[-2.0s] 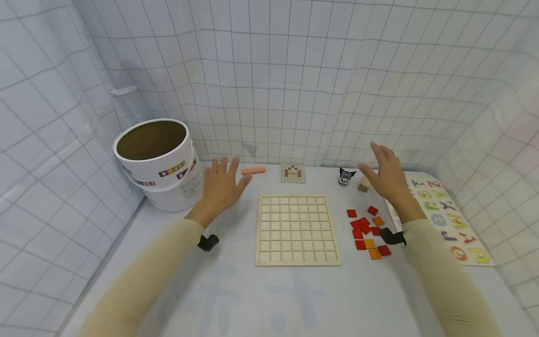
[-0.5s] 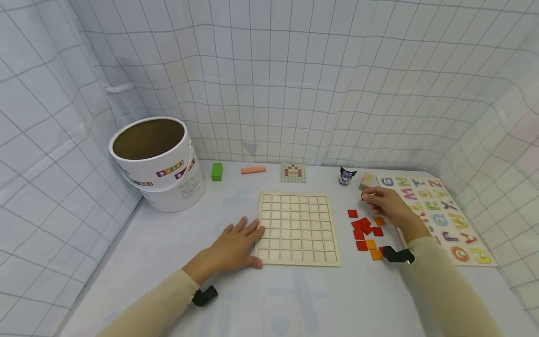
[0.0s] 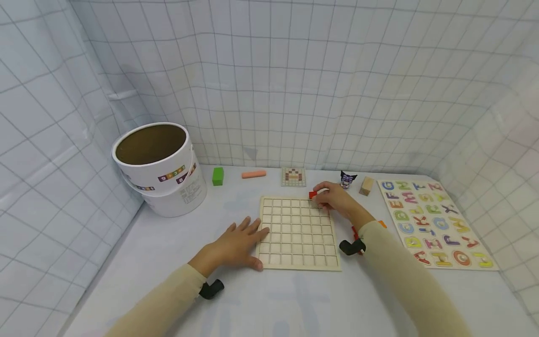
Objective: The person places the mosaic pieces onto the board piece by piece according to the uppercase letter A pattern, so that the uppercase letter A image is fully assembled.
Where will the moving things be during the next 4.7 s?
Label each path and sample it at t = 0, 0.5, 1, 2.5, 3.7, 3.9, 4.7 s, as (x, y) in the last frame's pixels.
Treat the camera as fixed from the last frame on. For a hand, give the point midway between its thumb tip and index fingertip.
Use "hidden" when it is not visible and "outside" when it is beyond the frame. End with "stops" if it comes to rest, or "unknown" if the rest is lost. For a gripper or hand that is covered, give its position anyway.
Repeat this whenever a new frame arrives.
red square tile: (312, 195) (295, 202) stops
red square tile: (353, 217) (353, 217) hidden (352, 210) (285, 208) stops
right hand: (304, 195) (286, 202) (295, 192) (342, 206) (277, 210) (283, 207) (358, 222)

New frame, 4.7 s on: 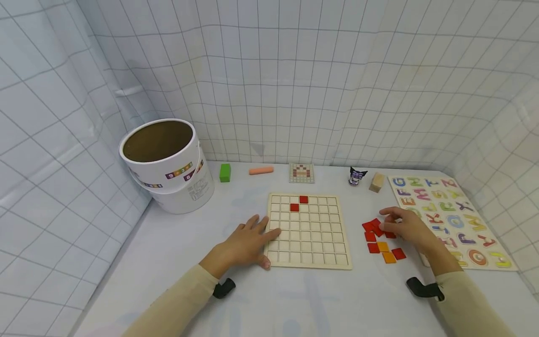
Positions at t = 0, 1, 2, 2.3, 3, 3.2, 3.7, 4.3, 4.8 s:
red square tile: (378, 231) (383, 218) (314, 208) stops
red square tile: (376, 223) (376, 223) (376, 223) (376, 223) (376, 223) (377, 224) (378, 220) (371, 205) (295, 212)
right hand: (368, 220) (370, 215) (305, 208) (314, 205) (367, 224) (365, 225) (367, 221) (362, 202) (288, 212)

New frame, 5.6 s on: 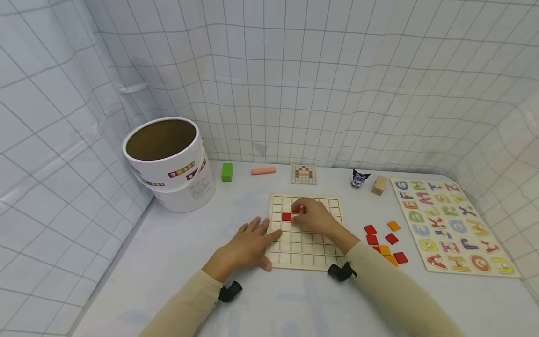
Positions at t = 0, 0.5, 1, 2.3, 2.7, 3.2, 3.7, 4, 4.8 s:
red square tile: (370, 229) (370, 229) (370, 227) (330, 214) (326, 218) stops
red square tile: (392, 239) (392, 239) (392, 239) (392, 239) (392, 239) (392, 239) (392, 239) (391, 237) (379, 224)
right hand: (284, 216) (353, 217) (356, 225) (321, 214) (318, 218) (368, 211) (380, 236) (379, 238) (368, 223)

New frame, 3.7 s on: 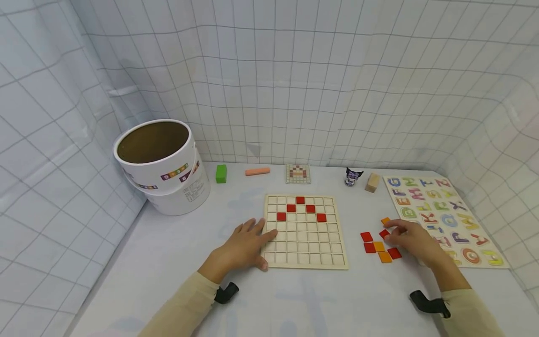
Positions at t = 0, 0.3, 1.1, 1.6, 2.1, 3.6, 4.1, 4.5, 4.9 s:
red square tile: (384, 234) (384, 233) (372, 222) (294, 219) (281, 225) stops
red square tile: (366, 237) (366, 237) (366, 237) (366, 237) (366, 237) (364, 236) (364, 229) (336, 222) (322, 225)
right hand: (374, 233) (372, 235) (361, 220) (287, 219) (274, 226) (354, 237) (352, 229) (327, 220) (314, 227)

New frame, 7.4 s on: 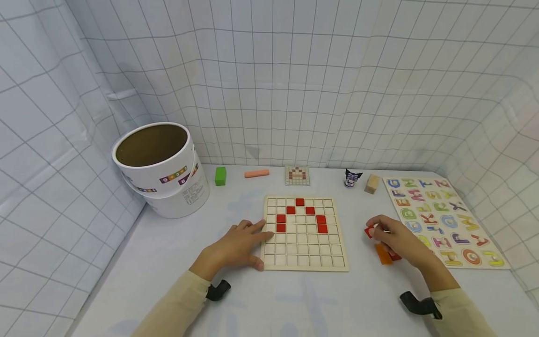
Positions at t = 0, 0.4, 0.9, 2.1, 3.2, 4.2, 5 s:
red square tile: (370, 231) (358, 219) (345, 213) (283, 236) stops
right hand: (358, 229) (347, 219) (334, 213) (275, 236) (291, 241) (387, 254) (388, 253)

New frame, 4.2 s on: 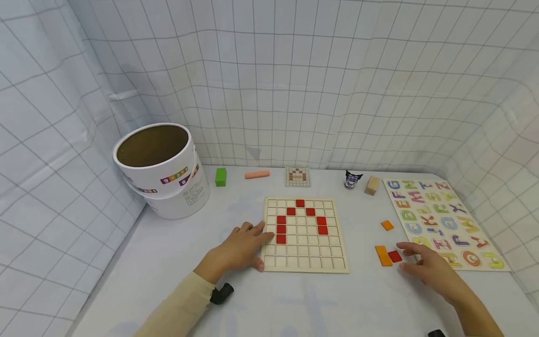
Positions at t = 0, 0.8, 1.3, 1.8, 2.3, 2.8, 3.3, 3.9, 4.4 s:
red square tile: (395, 256) (396, 255) (370, 228) (326, 235) (323, 239) stops
orange square tile: (387, 226) (387, 226) (387, 226) (387, 226) (387, 226) (387, 226) (387, 225) (385, 226) (384, 215)
right hand: (387, 255) (388, 254) (360, 227) (320, 236) (319, 235) (372, 209) (378, 224) (376, 227) (373, 211)

